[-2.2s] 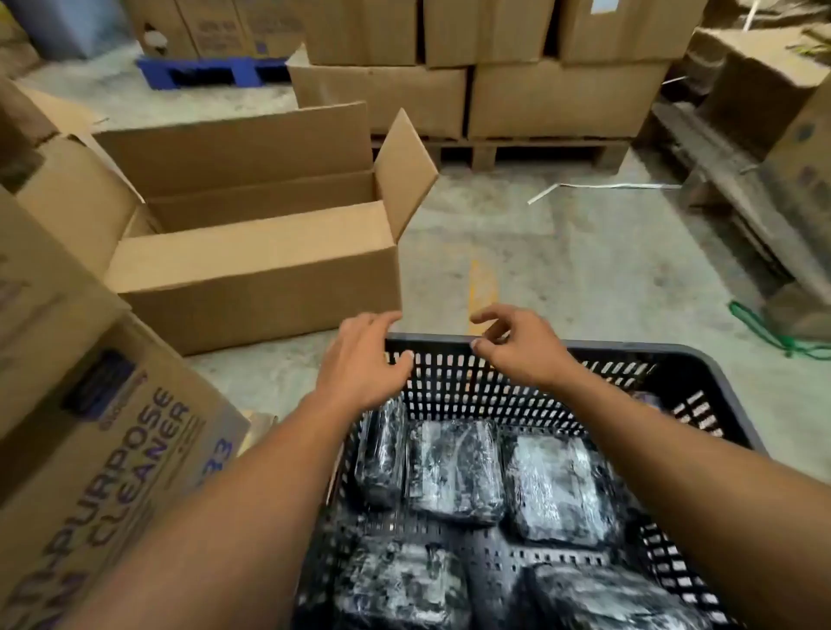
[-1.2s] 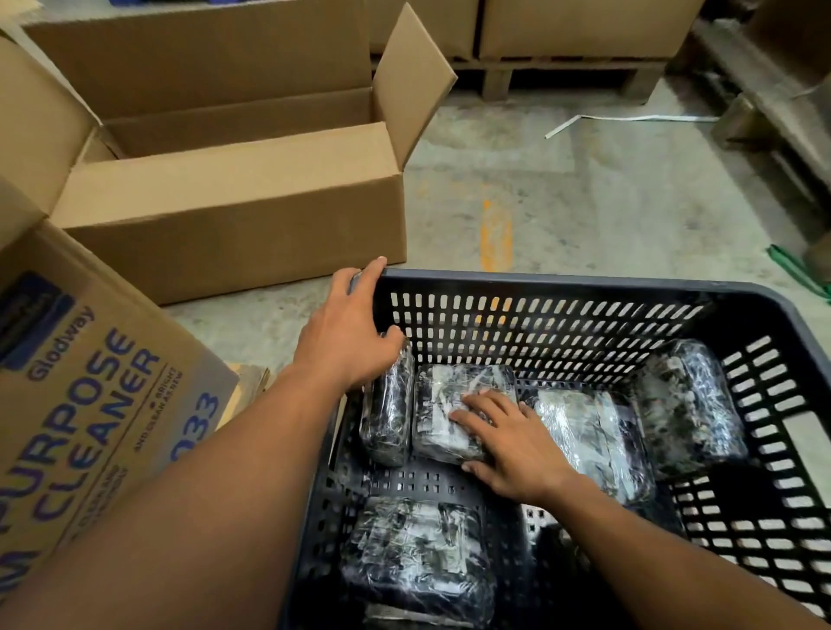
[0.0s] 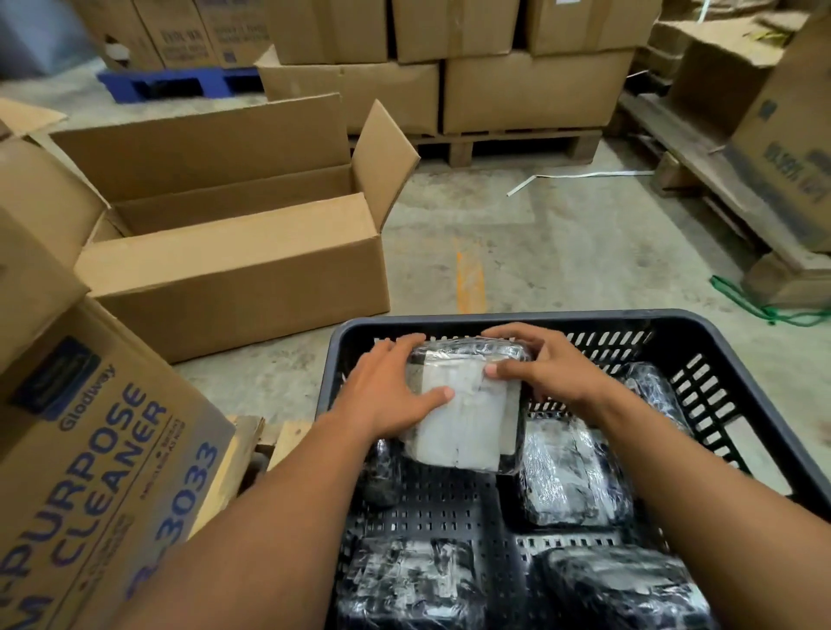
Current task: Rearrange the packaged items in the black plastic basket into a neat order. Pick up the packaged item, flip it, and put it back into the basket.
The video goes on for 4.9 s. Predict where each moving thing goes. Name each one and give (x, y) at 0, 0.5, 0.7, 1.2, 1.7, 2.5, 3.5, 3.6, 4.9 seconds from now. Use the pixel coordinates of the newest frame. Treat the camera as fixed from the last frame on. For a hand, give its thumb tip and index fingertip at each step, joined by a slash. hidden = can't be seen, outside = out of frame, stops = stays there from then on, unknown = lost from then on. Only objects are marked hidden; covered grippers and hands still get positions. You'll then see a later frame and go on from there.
black plastic-wrapped package with white label: (467, 405) (469, 423) (475, 445) (448, 465) (448, 465) hidden hidden hidden hidden
black plastic-wrapped package with white label: (380, 470) (380, 470) (380, 470) (380, 470) (432, 429) (468, 441) (404, 433) (405, 434) (416, 491)
black plastic-wrapped package with torn white label: (410, 583) (410, 583) (410, 583) (410, 583) (410, 583) (410, 583) (410, 583) (410, 583) (419, 536)
left hand: (450, 387)/(423, 333) (411, 336)/(397, 308) (377, 371)/(360, 314) (363, 362)/(358, 305) (380, 362)/(384, 320) (442, 397)/(437, 343) (365, 390)/(346, 311) (363, 388)/(345, 310) (375, 387)/(363, 324)
right hand: (484, 369)/(480, 335) (486, 410)/(507, 352) (486, 436)/(507, 382) (392, 415)/(418, 390) (466, 434)/(464, 397) (478, 422)/(473, 374) (425, 447)/(452, 421) (425, 444)/(455, 418) (427, 523)/(415, 477)

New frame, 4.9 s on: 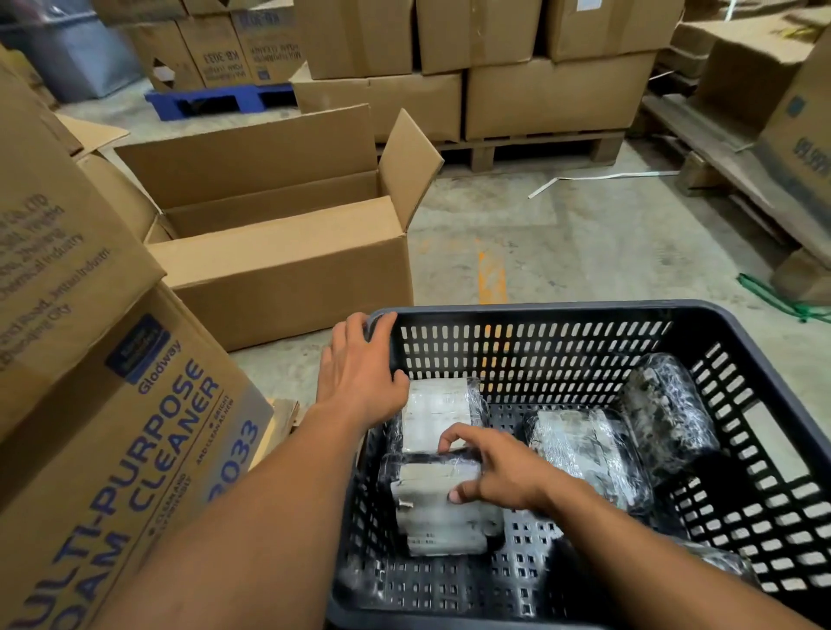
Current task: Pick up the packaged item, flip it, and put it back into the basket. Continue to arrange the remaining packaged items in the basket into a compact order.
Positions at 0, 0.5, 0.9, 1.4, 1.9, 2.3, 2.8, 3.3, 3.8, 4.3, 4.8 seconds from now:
black plastic-wrapped package with torn white label: (443, 503) (486, 353) (480, 384) (466, 395) (443, 412) (431, 412) stops
black plastic-wrapped package with white label: (587, 460) (587, 460) (587, 460) (587, 460) (587, 460) (589, 451) (594, 458) (619, 428) (570, 377) (549, 391) (552, 391)
left hand: (403, 368)/(392, 312) (463, 332)/(428, 318) (468, 351)/(432, 311) (438, 322)/(421, 300) (452, 386)/(441, 350) (474, 401)/(449, 353) (473, 399)/(446, 354) (477, 404)/(448, 356) (521, 376)/(488, 360) (518, 363)/(480, 353) (514, 378)/(485, 366)
right hand: (450, 495)/(439, 453) (528, 349)/(534, 341) (511, 358)/(525, 335) (485, 383)/(497, 356) (487, 395)/(494, 388) (513, 470)/(512, 426) (541, 480)/(523, 452) (588, 419)/(606, 386) (609, 385)/(596, 341) (558, 379)/(564, 370) (556, 369)/(560, 346)

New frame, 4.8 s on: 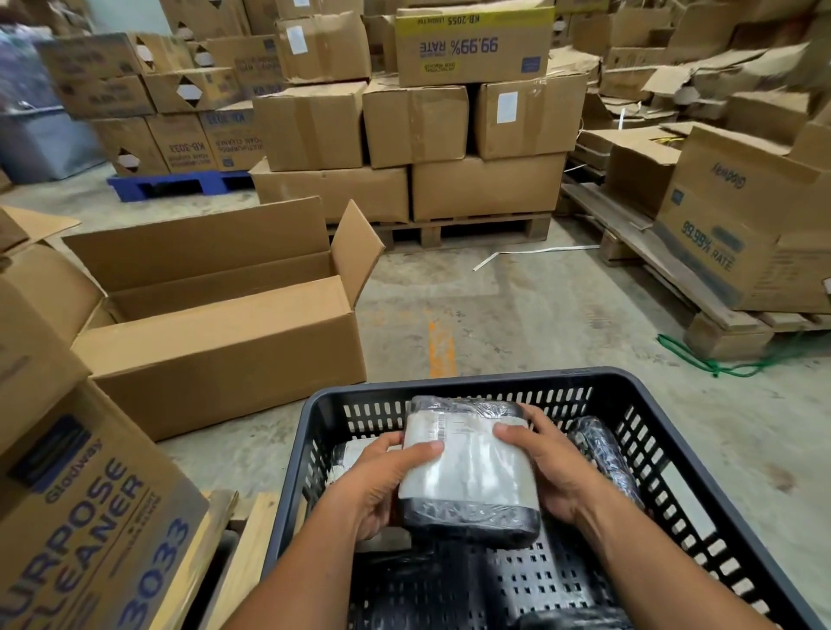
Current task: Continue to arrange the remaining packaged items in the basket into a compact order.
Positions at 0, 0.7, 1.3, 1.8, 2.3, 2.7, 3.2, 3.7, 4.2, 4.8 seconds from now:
black plastic-wrapped package with white label: (470, 469) (503, 479) (486, 496) (499, 525) stops
black plastic-wrapped package with white label: (602, 459) (602, 459) (602, 459) (602, 459) (579, 470) (575, 492) (506, 464) (497, 468) (486, 474) (505, 486)
left hand: (447, 453)/(424, 441) (415, 463)/(390, 428) (419, 477)/(391, 429) (419, 476)/(394, 430) (434, 485)/(404, 431) (453, 466)/(424, 411) (483, 512)/(480, 427) (462, 417)/(445, 402) (459, 449)/(443, 419) (420, 471)/(394, 426)
right hand: (487, 441)/(494, 417) (522, 458)/(520, 422) (507, 502)/(525, 459) (515, 457)/(516, 428) (569, 517)/(558, 446) (562, 467)/(550, 423) (512, 415)/(512, 442) (503, 425)/(519, 417) (515, 447)/(519, 439) (513, 478)/(533, 454)

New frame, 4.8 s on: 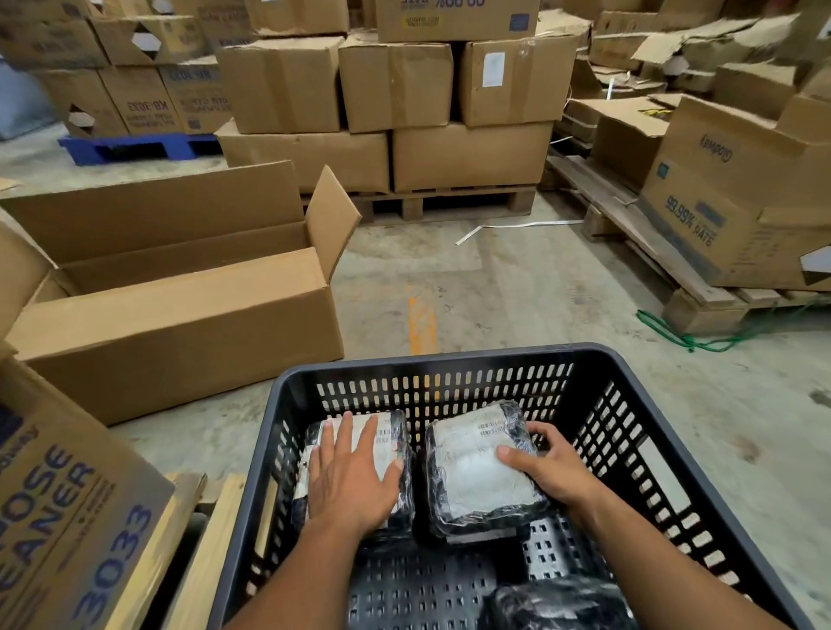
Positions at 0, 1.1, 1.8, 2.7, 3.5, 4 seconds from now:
black plastic-wrapped package with white label: (483, 468) (467, 505) (467, 505) (467, 505) (467, 505) hidden
black plastic-wrapped package with white label: (556, 607) (556, 607) (556, 572) (470, 438) (492, 450) (459, 468)
left hand: (397, 451)/(370, 405) (404, 459)/(377, 414) (415, 453)/(383, 416) (431, 416)/(401, 415) (378, 433)/(357, 407) (385, 448)/(361, 409)
right hand: (492, 456)/(512, 431) (539, 580)/(523, 540) (526, 511)/(525, 500) (515, 421)/(516, 410) (514, 444)/(517, 411) (484, 448)/(500, 428)

